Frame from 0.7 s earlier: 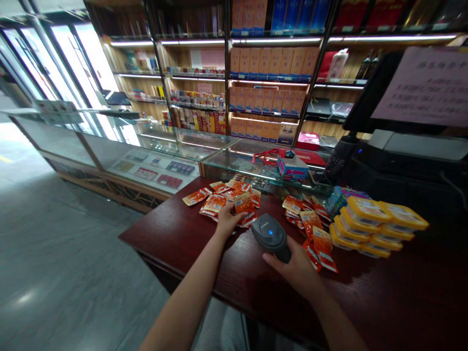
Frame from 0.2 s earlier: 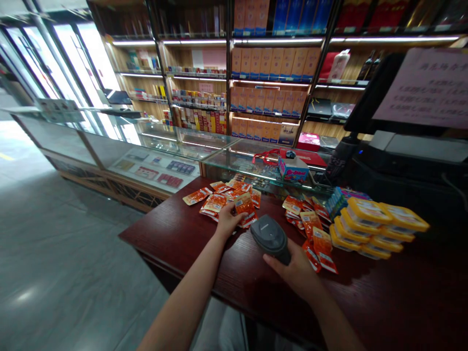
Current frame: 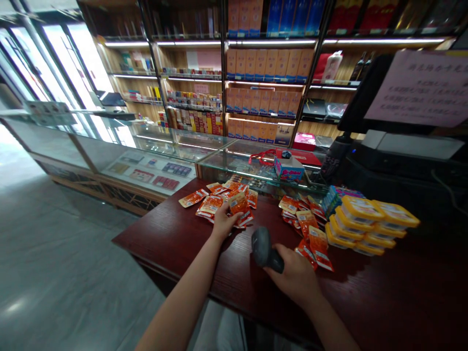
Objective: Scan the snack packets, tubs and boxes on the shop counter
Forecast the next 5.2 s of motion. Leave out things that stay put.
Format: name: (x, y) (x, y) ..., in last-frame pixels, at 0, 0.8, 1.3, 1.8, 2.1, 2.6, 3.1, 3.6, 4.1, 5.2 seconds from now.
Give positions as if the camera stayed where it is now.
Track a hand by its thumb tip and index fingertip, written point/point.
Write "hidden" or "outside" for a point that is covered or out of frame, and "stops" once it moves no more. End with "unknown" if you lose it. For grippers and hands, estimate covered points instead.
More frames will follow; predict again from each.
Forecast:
dark gray barcode scanner: (265, 251) (264, 253) (265, 253) (265, 254) (265, 255) (266, 254) (268, 251) (271, 241) (272, 241) (265, 252)
orange snack packet: (238, 204) (280, 200) (291, 201) hidden hidden hidden hidden hidden hidden hidden
orange snack packet: hidden hidden hidden hidden hidden (212, 202) (233, 195) (236, 196) (237, 197) (296, 200)
left hand: (243, 213)/(239, 206) (282, 206)/(276, 206) (288, 203)/(290, 205) (253, 198)/(253, 192) (215, 206)/(207, 200) (211, 202)/(207, 200) (233, 204)/(228, 197) (239, 207)/(233, 204) (240, 207)/(234, 204) (297, 199)/(295, 200)
right hand: (268, 265)/(269, 252) (274, 267)/(272, 250) (275, 266)/(273, 248) (275, 267)/(272, 252) (275, 268)/(272, 254) (274, 266)/(273, 253) (273, 264)/(274, 249) (264, 256)/(266, 251) (266, 254)/(267, 248) (273, 265)/(273, 248)

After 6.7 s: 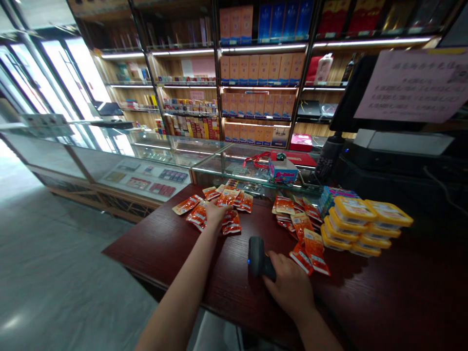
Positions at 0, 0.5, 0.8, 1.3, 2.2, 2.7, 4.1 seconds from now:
dark gray barcode scanner: (259, 259) (262, 254) (272, 239) (267, 239) (258, 262) stops
orange snack packet: (223, 202) (237, 203) (243, 208) (243, 209) (235, 201) (302, 201) (311, 208)
left hand: (234, 205)/(226, 200) (245, 213)/(239, 210) (248, 218)/(244, 211) (249, 219)/(245, 212) (240, 202)/(237, 203) (303, 203)/(300, 204) (230, 212)/(218, 204)
right hand: (269, 273)/(267, 258) (267, 268)/(268, 252) (266, 257)/(268, 247) (259, 256)/(260, 243) (269, 277)/(266, 261) (271, 276)/(269, 258) (271, 274)/(268, 262)

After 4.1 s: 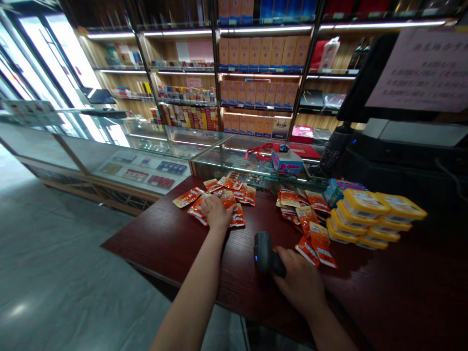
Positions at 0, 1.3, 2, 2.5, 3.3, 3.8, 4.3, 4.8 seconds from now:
dark gray barcode scanner: (265, 254) (273, 230) (263, 256) stops
orange snack packet: (227, 200) (248, 203) (246, 200) (271, 191) (291, 198) stops
left hand: (233, 205)/(220, 197) (250, 209)/(247, 201) (246, 203)/(242, 199) (273, 194)/(268, 194) (269, 191)/(268, 189) (236, 211)/(234, 213) (248, 217)/(234, 211) (245, 213)/(235, 209)
right hand: (276, 268)/(273, 255) (264, 247)/(267, 234) (273, 267)/(269, 252) stops

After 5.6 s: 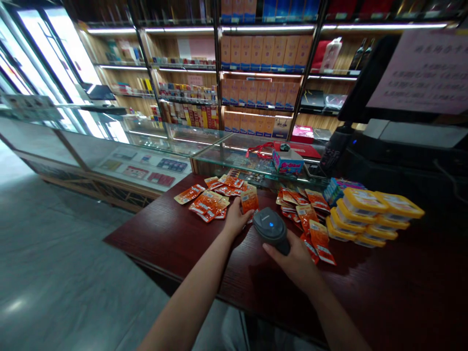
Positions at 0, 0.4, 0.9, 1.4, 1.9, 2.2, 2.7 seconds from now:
dark gray barcode scanner: (271, 229) (273, 227) (264, 251) stops
orange snack packet: (249, 201) (249, 200) (243, 194) (282, 191) (297, 194) stops
left hand: (254, 211)/(248, 200) (254, 212)/(248, 201) (253, 204)/(245, 192) (287, 191)/(279, 193) (286, 191)/(284, 192) (245, 196)/(247, 194) (218, 203)/(208, 205)
right hand: (265, 245)/(269, 232) (266, 244)/(268, 231) (275, 263)/(272, 251) stops

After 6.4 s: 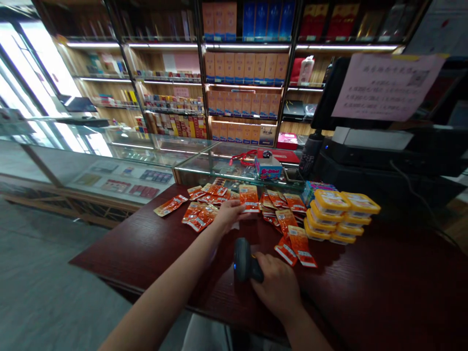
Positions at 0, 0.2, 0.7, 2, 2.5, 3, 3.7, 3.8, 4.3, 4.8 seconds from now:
dark gray barcode scanner: (246, 261) (246, 261) (248, 260) (250, 255) (250, 236) (250, 246) (249, 258) stops
orange snack packet: (249, 199) (270, 199) (276, 199) hidden hidden hidden hidden hidden hidden hidden
orange snack packet: hidden hidden hidden (223, 208) (228, 210) (228, 208) (238, 206) (249, 202) (282, 199) hidden
left hand: (249, 205)/(245, 206) (269, 200)/(265, 200) (276, 201)/(278, 205) (225, 212)/(218, 208) (230, 219)/(222, 217) (231, 218)/(222, 216) (239, 209)/(231, 207) (249, 206)/(241, 203) (281, 195)/(278, 196) (228, 208)/(231, 206)
right hand: (257, 274)/(253, 260) (258, 273)/(254, 257) (258, 273)/(255, 257) (256, 268)/(256, 256) (240, 253)/(246, 248) unknown

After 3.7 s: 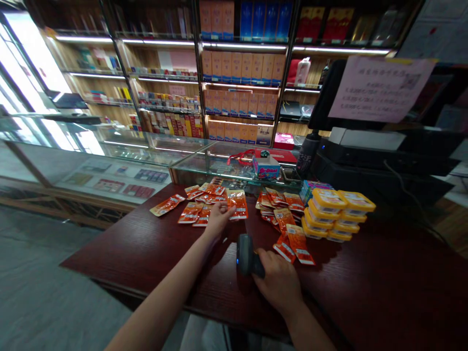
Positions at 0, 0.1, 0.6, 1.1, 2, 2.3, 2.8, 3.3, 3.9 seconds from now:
dark gray barcode scanner: (248, 256) (248, 256) (249, 259) (249, 258) (250, 259) (250, 258) (253, 237) (248, 237) (244, 261)
orange snack packet: (237, 205) (248, 201) (280, 198) hidden hidden hidden hidden hidden hidden
orange snack packet: (190, 213) (190, 213) (190, 213) (190, 213) (191, 206) (211, 206) (225, 209) stops
left hand: (238, 207)/(230, 206) (248, 204)/(240, 202) (280, 194)/(277, 195) (227, 207)/(230, 205) (193, 212)/(187, 209) (217, 209)/(207, 206) (233, 218)/(228, 206) (233, 219)/(229, 208) (230, 215)/(225, 211)
right hand: (258, 270)/(256, 256) (258, 270)/(255, 255) (258, 270)/(255, 254) (258, 270)/(256, 256) (258, 271)/(257, 257) (258, 268)/(257, 255) (247, 254)/(251, 245) (238, 253)/(242, 247) (254, 273)/(252, 258)

